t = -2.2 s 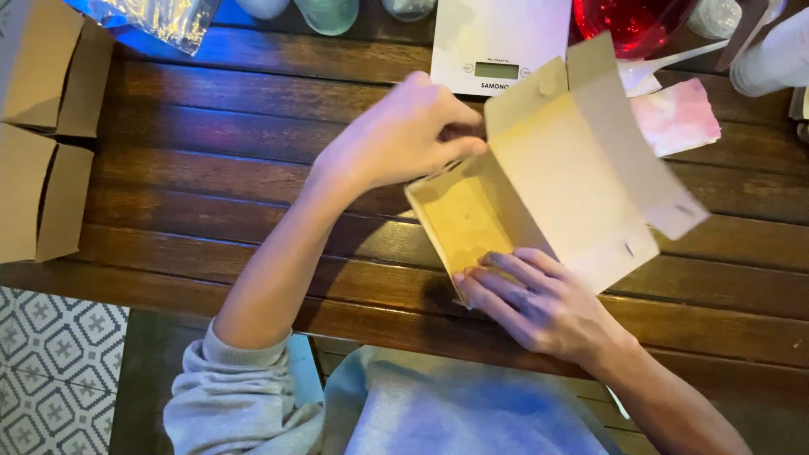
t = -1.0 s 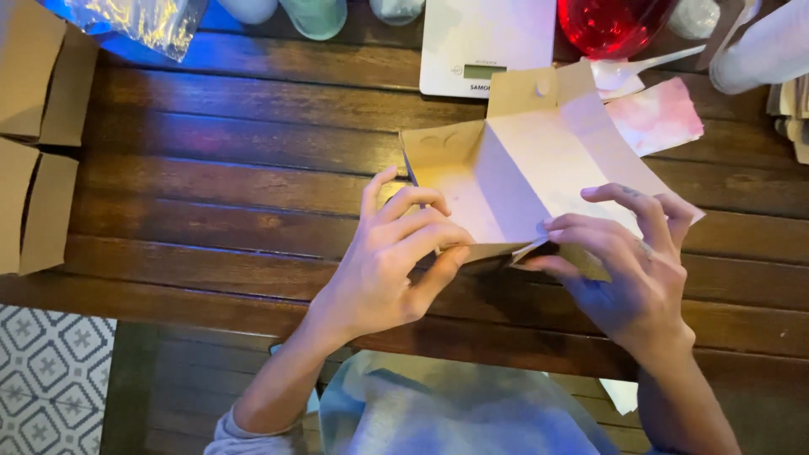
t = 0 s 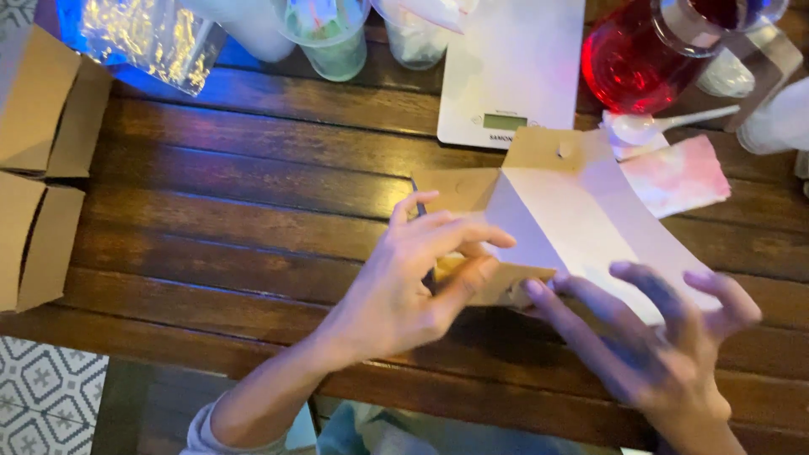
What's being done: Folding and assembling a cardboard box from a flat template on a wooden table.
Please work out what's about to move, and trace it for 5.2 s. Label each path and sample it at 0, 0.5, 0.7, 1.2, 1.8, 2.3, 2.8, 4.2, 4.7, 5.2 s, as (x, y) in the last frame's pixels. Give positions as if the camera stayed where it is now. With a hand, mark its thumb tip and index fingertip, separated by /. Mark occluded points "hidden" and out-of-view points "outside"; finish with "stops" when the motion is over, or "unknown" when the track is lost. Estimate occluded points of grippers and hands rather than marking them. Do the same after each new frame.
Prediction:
brown cardboard clamshell box: (544, 227) (527, 235) (522, 237) (528, 241) (527, 236) (530, 238) (534, 238) (534, 246) (537, 244) (540, 243)
left hand: (489, 264)/(510, 250) (477, 272)/(491, 247) (475, 272)/(488, 255) (479, 273)/(491, 273) (480, 271)/(493, 272) (484, 275)/(493, 271) (484, 275)/(495, 270) (492, 290)/(518, 274) (496, 305)/(525, 294) (495, 311)/(546, 304)
right hand: (543, 293)/(534, 286) (520, 324)/(512, 314) (516, 314)/(513, 307) (520, 330)/(526, 309) (520, 310)/(515, 300) (559, 313)/(532, 307) (603, 341)/(528, 305) (590, 349)/(533, 311) (530, 334)/(558, 320) (537, 306)/(561, 313)

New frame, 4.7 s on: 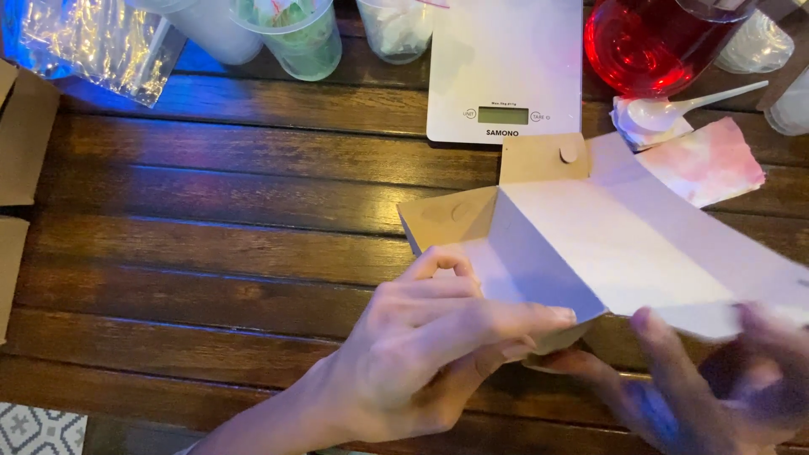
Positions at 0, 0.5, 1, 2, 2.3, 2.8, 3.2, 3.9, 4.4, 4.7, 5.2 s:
brown cardboard clamshell box: (562, 250) (567, 248) (550, 248) (500, 285) (484, 263) (461, 280) (522, 286) (548, 266) (627, 260) (636, 272) (671, 273)
left hand: (519, 334)/(559, 319) (520, 343)/(587, 329) (571, 428)/(594, 371) (416, 233)/(418, 158) (409, 227)/(399, 172) (371, 181)/(346, 135) (465, 369)/(464, 260) (423, 287)/(426, 288) (490, 307)/(477, 288) (513, 311)/(506, 306) (505, 324)/(559, 324)
right hand: (557, 361)/(594, 345) (566, 328)/(597, 335) (587, 327)/(569, 343) outside/(486, 378) (512, 399)/(476, 383) (616, 370)/(571, 341) (671, 235)/(627, 229) (750, 304)/(666, 251) (560, 385)/(541, 359) (577, 360)/(557, 350) (617, 378)/(594, 369)

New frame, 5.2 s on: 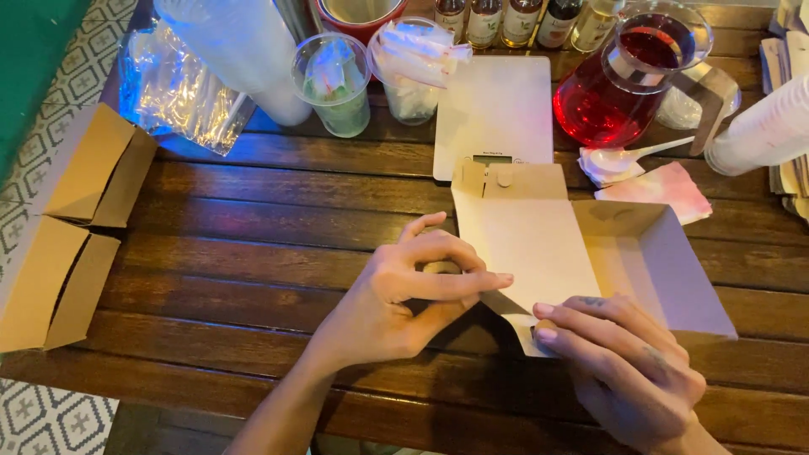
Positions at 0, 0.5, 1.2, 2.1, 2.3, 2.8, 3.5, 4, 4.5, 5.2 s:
brown cardboard clamshell box: (582, 253) (577, 247) (581, 241) (577, 239) (576, 234) (558, 233) (553, 225) (555, 218) (548, 218) (542, 214)
left hand: (479, 294)/(508, 284) (491, 290)/(502, 282) (507, 297)/(525, 302) (499, 285)/(499, 248) (502, 291)/(502, 250) (504, 283)/(501, 239) (537, 286)/(540, 238) (533, 285)/(530, 229) (536, 293)/(539, 232) (528, 288)/(529, 251)
right hand: (559, 334)/(542, 326) (545, 345)/(536, 333) (535, 324)/(533, 321) (535, 326)/(526, 327) (543, 323)/(526, 323) (554, 324)/(533, 322) (580, 340)/(541, 331) (571, 320)/(545, 319) (543, 314)/(539, 315) (543, 307)/(541, 307)

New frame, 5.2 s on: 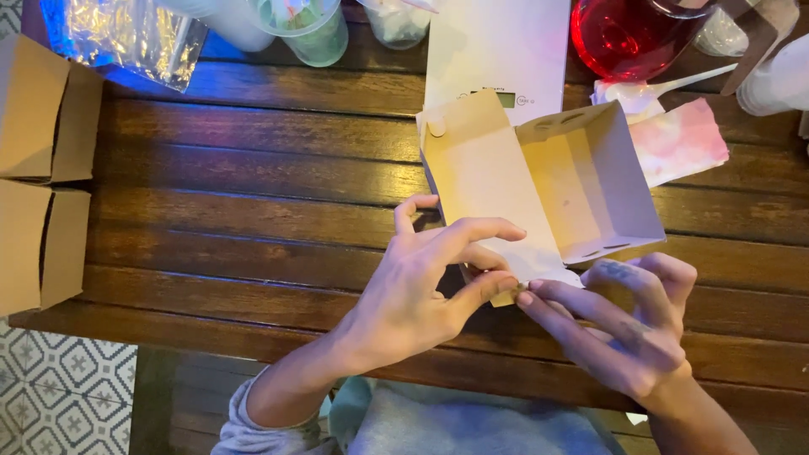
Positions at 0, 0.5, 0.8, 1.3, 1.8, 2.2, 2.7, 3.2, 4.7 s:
brown cardboard clamshell box: (537, 193) (537, 193) (539, 195) (560, 189) (562, 187) (608, 187) (594, 184) (604, 188) (610, 185)
left hand: (514, 278)/(517, 239) (515, 283)/(519, 244) (524, 298)/(534, 252) (528, 317)/(570, 301) (513, 325)/(555, 316) (516, 327)/(548, 323) (505, 298)/(549, 299) (510, 308)/(544, 296) (514, 320)/(548, 323)
right hand: (528, 288)/(525, 292) (529, 285)/(532, 288) (541, 287)/(532, 285) (568, 326)/(561, 321) (570, 342)/(536, 323) (583, 337)/(543, 330) (579, 347)/(538, 330) (533, 331)/(528, 305) (543, 316)/(523, 288)

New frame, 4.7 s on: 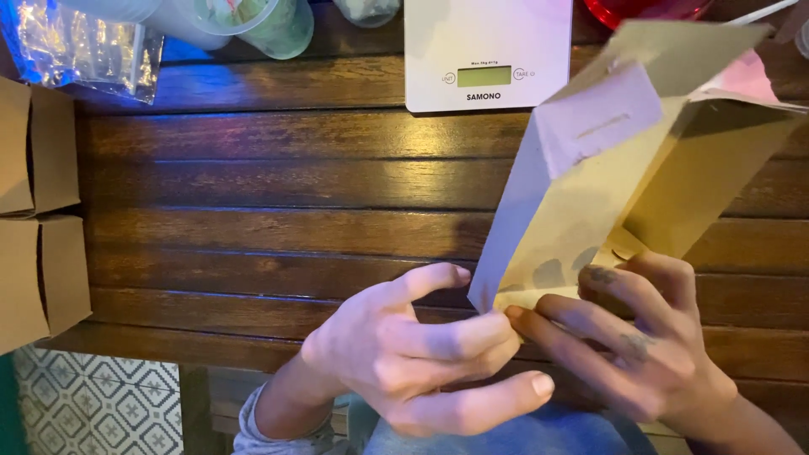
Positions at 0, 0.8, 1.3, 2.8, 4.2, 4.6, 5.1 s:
brown cardboard clamshell box: (619, 190) (558, 210) (565, 248) (471, 278) (386, 215) (441, 212) (413, 204)
left hand: (497, 370)/(535, 383) (495, 379)/(547, 368) (482, 292)/(444, 193) (377, 223)/(403, 207) (479, 274)/(526, 286) (439, 389)/(408, 340) (477, 351)/(485, 327)
right hand: (541, 348)/(519, 311) (537, 350)/(532, 335) (510, 354)/(497, 348) (555, 260)/(577, 289) (505, 383)/(499, 351) (527, 335)/(514, 335) (522, 312)/(509, 307)

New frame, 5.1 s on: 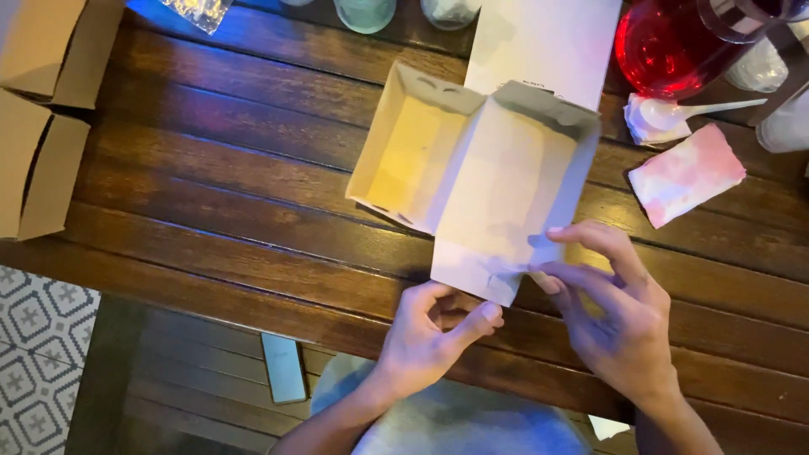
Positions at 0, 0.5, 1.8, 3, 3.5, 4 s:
brown cardboard clamshell box: (468, 171) (462, 167) (451, 177) (440, 190) (440, 191) (454, 183)
left hand: (497, 310)/(497, 299) (501, 297)/(502, 294) (505, 287)/(505, 286) (508, 297)/(504, 283) stops
right hand: (550, 274)/(540, 268) (545, 261)/(547, 268) (524, 273)/(524, 276) (539, 273)/(515, 277) (545, 279)/(511, 284) (518, 305)/(511, 280)

